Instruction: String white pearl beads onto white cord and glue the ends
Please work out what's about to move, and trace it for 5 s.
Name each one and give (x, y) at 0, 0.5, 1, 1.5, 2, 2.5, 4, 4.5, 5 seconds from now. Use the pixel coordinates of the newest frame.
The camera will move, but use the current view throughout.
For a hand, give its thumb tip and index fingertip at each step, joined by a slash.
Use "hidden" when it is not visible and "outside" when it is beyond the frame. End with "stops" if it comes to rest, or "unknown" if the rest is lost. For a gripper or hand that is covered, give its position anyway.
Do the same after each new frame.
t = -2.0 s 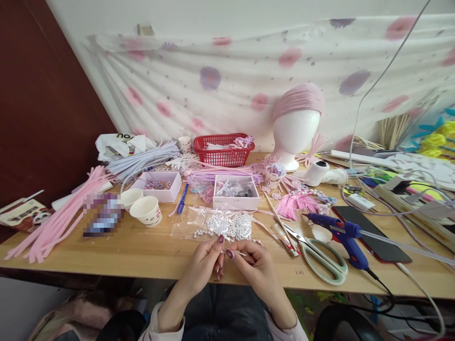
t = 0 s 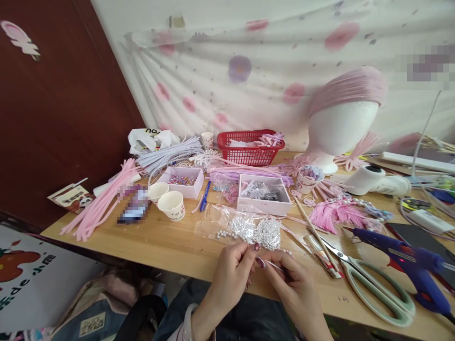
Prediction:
white cord strung with pearl beads: (263, 260) (258, 257) (239, 244) (252, 227) (277, 222) (276, 193) (312, 182) hidden hidden
left hand: (258, 242)/(251, 268) (254, 242)/(249, 262) (213, 222)/(220, 240) (221, 204)/(218, 212) (254, 160)/(258, 171) (267, 98)/(264, 119) (346, 110)/(334, 125) (390, 124)/(379, 126) (382, 136)/(368, 137)
right hand: (261, 258)/(255, 261) (258, 259)/(250, 254) (266, 254)/(266, 257) (273, 250)/(272, 251) (280, 242)/(271, 241) (287, 236)/(272, 228) (339, 247)/(319, 272) (336, 249)/(315, 271) (334, 253)/(314, 271)

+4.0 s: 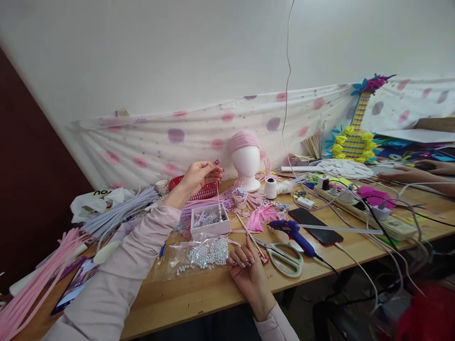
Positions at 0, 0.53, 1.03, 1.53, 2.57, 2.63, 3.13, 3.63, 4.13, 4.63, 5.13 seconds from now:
white cord strung with pearl beads: (220, 201) hidden hidden hidden (215, 232) (214, 233) (217, 236) (207, 230) (208, 214) stops
blue hot glue gun: (290, 231) (290, 231) (290, 231) (290, 231) (290, 231) (290, 231) (290, 231) (280, 231) (267, 230) (257, 228) (258, 229)
left hand: (220, 161)/(217, 169) (247, 161)/(247, 162) (251, 166)/(250, 167) unknown
right hand: (246, 236)/(251, 262) (246, 238)/(249, 263) (243, 241)/(247, 262) (243, 241)/(247, 262) (219, 234)/(220, 245) (218, 235)/(219, 246) (224, 239)/(222, 243) unknown

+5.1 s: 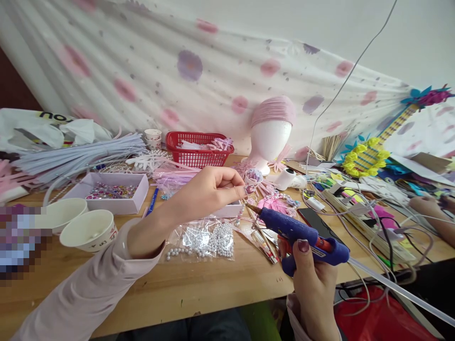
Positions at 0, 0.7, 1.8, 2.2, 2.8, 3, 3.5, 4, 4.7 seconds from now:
blue hot glue gun: (306, 240) (305, 239) (306, 242) (305, 243) (302, 233) (297, 229) (295, 228) (299, 231) (302, 232)
right hand: (295, 235)/(281, 255) (300, 234)/(279, 244) (297, 236)/(278, 244) (296, 237)/(276, 245) (307, 230)/(291, 238) (299, 223)/(289, 229) (301, 221)/(286, 229) (305, 227)/(290, 234) (304, 225)/(291, 247)

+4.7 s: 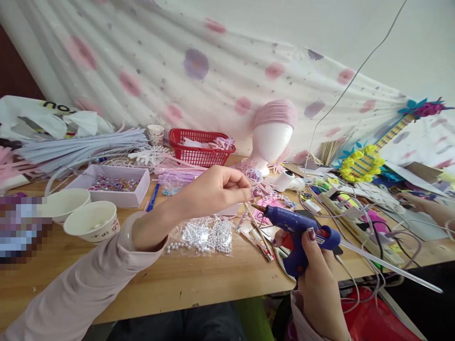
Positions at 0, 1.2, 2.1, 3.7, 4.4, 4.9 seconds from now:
white cord strung with pearl beads: (249, 208) (269, 209) (272, 210) hidden hidden hidden
blue hot glue gun: (300, 230) (319, 239) (314, 246) (309, 243) (301, 234) (301, 234)
left hand: (255, 194)/(249, 203) (271, 196)/(265, 199) (282, 213)/(275, 208) (328, 203)/(327, 207) (282, 201)/(279, 205) (140, 165)/(140, 168)
right hand: (303, 224)/(288, 245) (305, 236)/(302, 242) (312, 255)/(304, 249) (311, 254)/(304, 244) (317, 260)/(313, 247) (308, 246)/(305, 243)

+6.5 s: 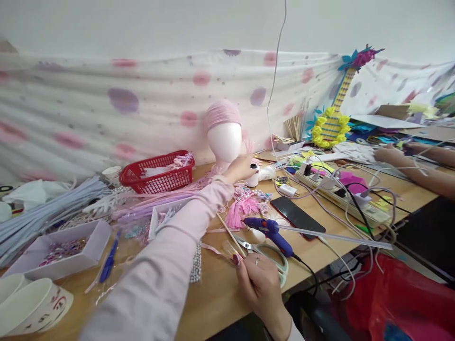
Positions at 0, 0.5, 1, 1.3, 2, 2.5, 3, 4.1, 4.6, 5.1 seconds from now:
large white thread spool: (252, 174) (248, 178) (243, 171) (231, 197) (197, 304) (202, 299) (196, 305) (232, 169) (240, 173) (246, 176)
loose length of pale cord: hidden hidden hidden hidden hidden hidden (211, 196) (136, 164) (127, 173) (127, 174)
left hand: (259, 170)/(258, 162) (260, 172)/(258, 165) (254, 170)/(252, 161) (204, 200)/(212, 188) (159, 322)/(157, 285) (230, 209)/(227, 201) (221, 190)/(218, 188) (129, 157)/(129, 160) (125, 166)/(117, 169) (128, 168)/(121, 172)
right hand: (240, 257)/(244, 287) (237, 257)/(242, 287) (233, 258)/(241, 286) (245, 269)/(237, 274) (186, 315)/(201, 280) (207, 286)/(208, 271) (204, 303)/(204, 276) (243, 168)/(223, 174) unknown

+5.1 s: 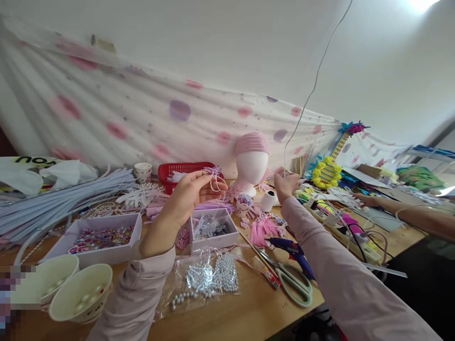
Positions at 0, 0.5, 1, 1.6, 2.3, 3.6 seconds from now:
loose length of pale cord: (215, 182) (222, 195) (216, 194) (214, 181) (230, 188) (218, 186)
left hand: (213, 177)/(216, 180) (222, 186)/(213, 190) (223, 187)/(211, 190) (178, 162)/(181, 162) unknown

